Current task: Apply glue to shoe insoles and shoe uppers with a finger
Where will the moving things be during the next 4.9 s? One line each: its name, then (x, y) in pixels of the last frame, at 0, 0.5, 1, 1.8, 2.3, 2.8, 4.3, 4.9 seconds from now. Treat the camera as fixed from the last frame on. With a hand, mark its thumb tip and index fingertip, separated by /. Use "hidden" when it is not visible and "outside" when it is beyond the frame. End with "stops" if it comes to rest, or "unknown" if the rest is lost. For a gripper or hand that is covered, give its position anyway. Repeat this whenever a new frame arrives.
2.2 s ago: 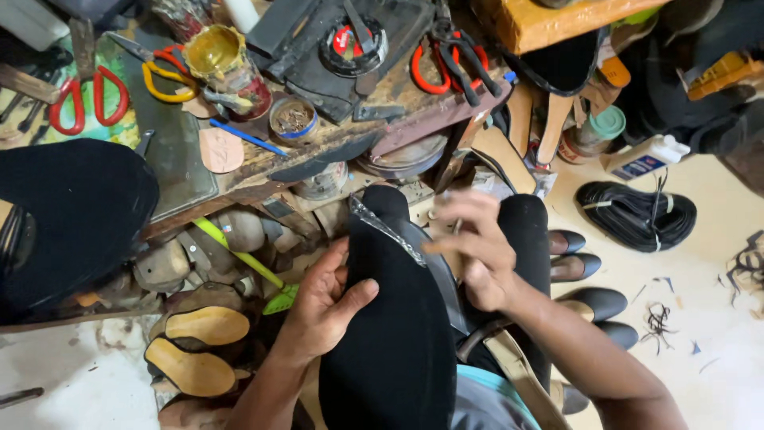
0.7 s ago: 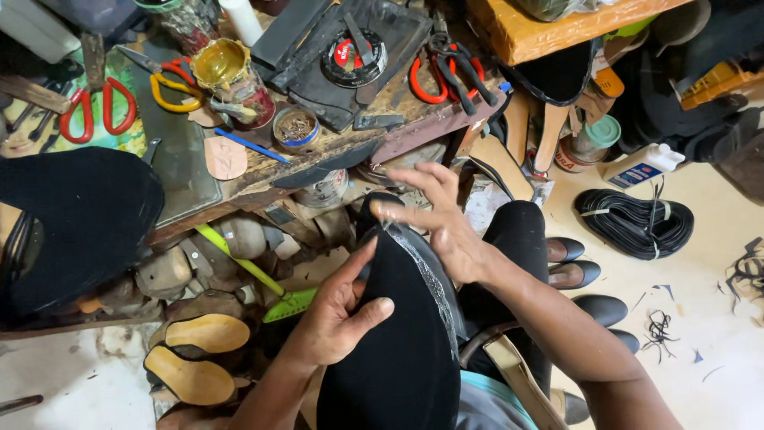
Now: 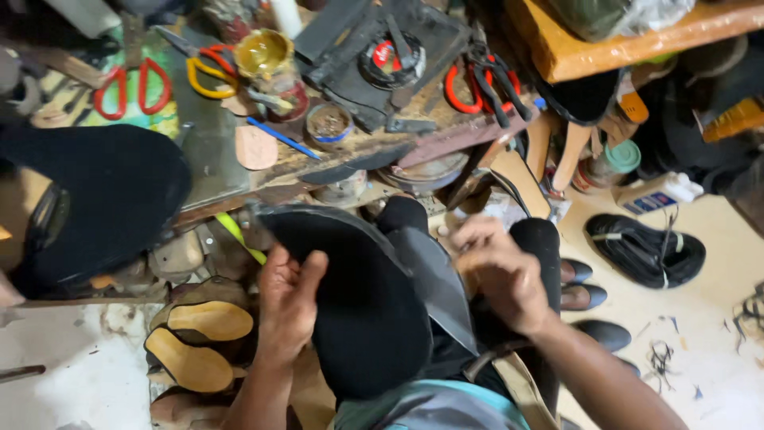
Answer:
black shoe upper: (358, 293) (317, 285) (315, 277) (370, 266) (398, 280) (394, 288) (373, 259) (355, 236)
left hand: (325, 265)/(314, 229) (295, 311)/(281, 340) (299, 295)/(301, 298) (356, 289)/(358, 298) (376, 311)/(322, 325) (373, 310)/(379, 305) (357, 292)/(357, 283) (357, 269)/(350, 247)
right hand: (523, 282)/(453, 286) (203, 62)/(259, 76) outside (413, 167)/(383, 190) (504, 241)/(448, 234) (525, 201)/(468, 253) (524, 264)/(476, 248) (502, 285)/(458, 264)

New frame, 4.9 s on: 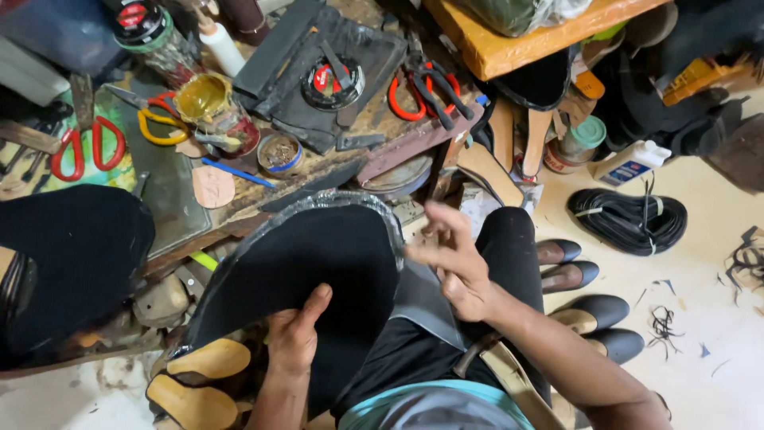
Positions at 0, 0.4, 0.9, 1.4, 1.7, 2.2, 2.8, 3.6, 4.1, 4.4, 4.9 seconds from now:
black shoe upper: (320, 257) (313, 252) (311, 249) (331, 270) (302, 257) (219, 284) (218, 294) (245, 251) (275, 240) (265, 233) (259, 226)
left hand: (326, 289)/(317, 268) (325, 284)/(316, 264) (322, 282)/(311, 262) (339, 302)/(336, 278) (319, 284)/(312, 264) (274, 316)/(264, 297) (275, 312)/(264, 344) (312, 280)/(327, 279) (346, 287)/(318, 332) (337, 277)/(345, 319) (339, 268)/(365, 298)
right hand: (452, 285)/(411, 270) (407, 276)/(396, 249) (408, 298)/(385, 294) (425, 232)/(411, 207) (409, 294)/(389, 295) (263, 142)/(245, 107) (111, 41)/(140, 40) (368, 279)/(330, 243) (420, 267)/(380, 228) (445, 272)/(396, 284) (428, 307)/(385, 302)

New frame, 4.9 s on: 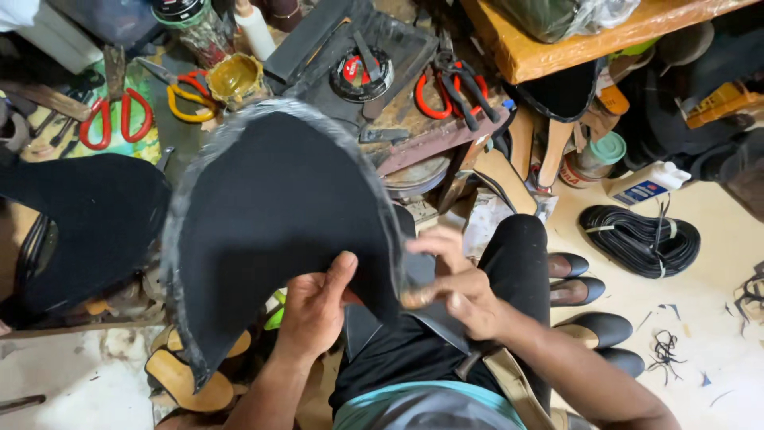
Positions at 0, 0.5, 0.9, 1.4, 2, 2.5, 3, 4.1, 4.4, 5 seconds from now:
black shoe upper: (281, 209) (286, 206) (274, 202) (276, 196) (283, 191) (283, 219) (300, 262) (348, 317) (357, 335) (341, 297)
left hand: (355, 259)/(377, 291) (348, 256)/(368, 286) (344, 247)/(370, 268) (341, 239)/(370, 253) (349, 243)/(374, 250) (315, 248)/(315, 239) (268, 274)/(281, 283) (314, 282)/(295, 242) (332, 287)/(310, 233) (287, 267)/(274, 243)
right hand: (443, 305)/(398, 297) (424, 311)/(414, 267) (401, 319)/(400, 285) (417, 323)/(401, 321) (410, 297)/(399, 282) (459, 276)/(453, 232) (335, 178)/(307, 128) (309, 208)/(284, 205) (350, 232)/(299, 221) (412, 307)/(367, 274)

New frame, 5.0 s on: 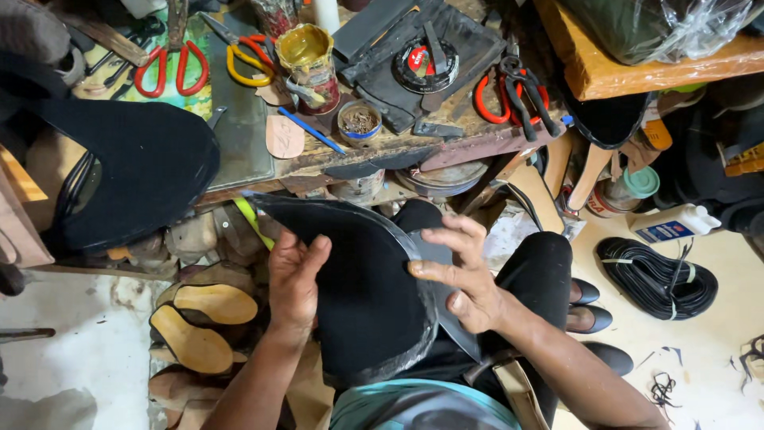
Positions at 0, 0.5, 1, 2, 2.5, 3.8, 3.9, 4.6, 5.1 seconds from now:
black shoe upper: (364, 287) (374, 249) (357, 273) (309, 245) (307, 255) (180, 424) (190, 423) (197, 409) (186, 404)
shoe upper with grey and black sides: (442, 293) (442, 293) (442, 293) (442, 293) (442, 293) (442, 293) (442, 293) (442, 293) (408, 285)
left hand: (316, 248)/(307, 221) (312, 251)/(296, 228) (356, 294)/(361, 289) (326, 251)/(327, 243) (313, 263)/(313, 250) outside outside (244, 428)/(224, 428) (401, 334)/(373, 285)
right hand: (454, 308)/(409, 268) (424, 271)/(454, 192) (453, 275)/(421, 226) (398, 348)/(380, 327) (397, 354)/(382, 349) (464, 278)/(472, 248) (457, 276)/(464, 248) (463, 272)/(471, 244) (467, 283)/(492, 238)

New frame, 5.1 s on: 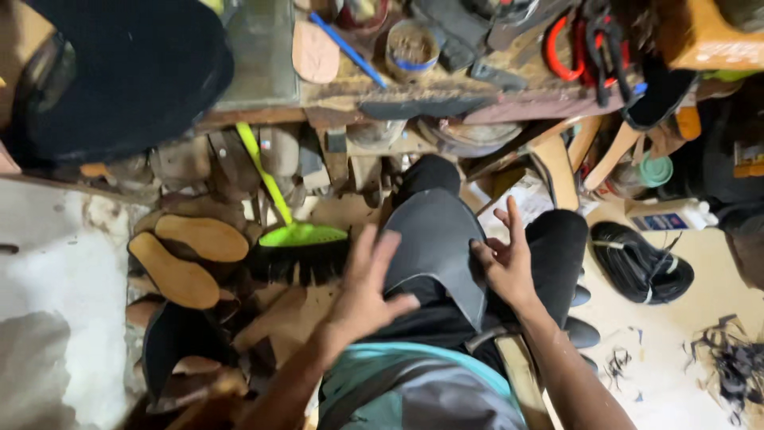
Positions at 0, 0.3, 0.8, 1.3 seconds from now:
shoe upper with grey and black sides: (436, 241) (415, 255) (357, 246) (372, 251)
left hand: (409, 290)/(385, 236) (405, 254)/(420, 224) (327, 245)/(312, 272) (342, 231)/(310, 211)
right hand: (479, 245)/(514, 202) (494, 215)/(534, 140) outside outside

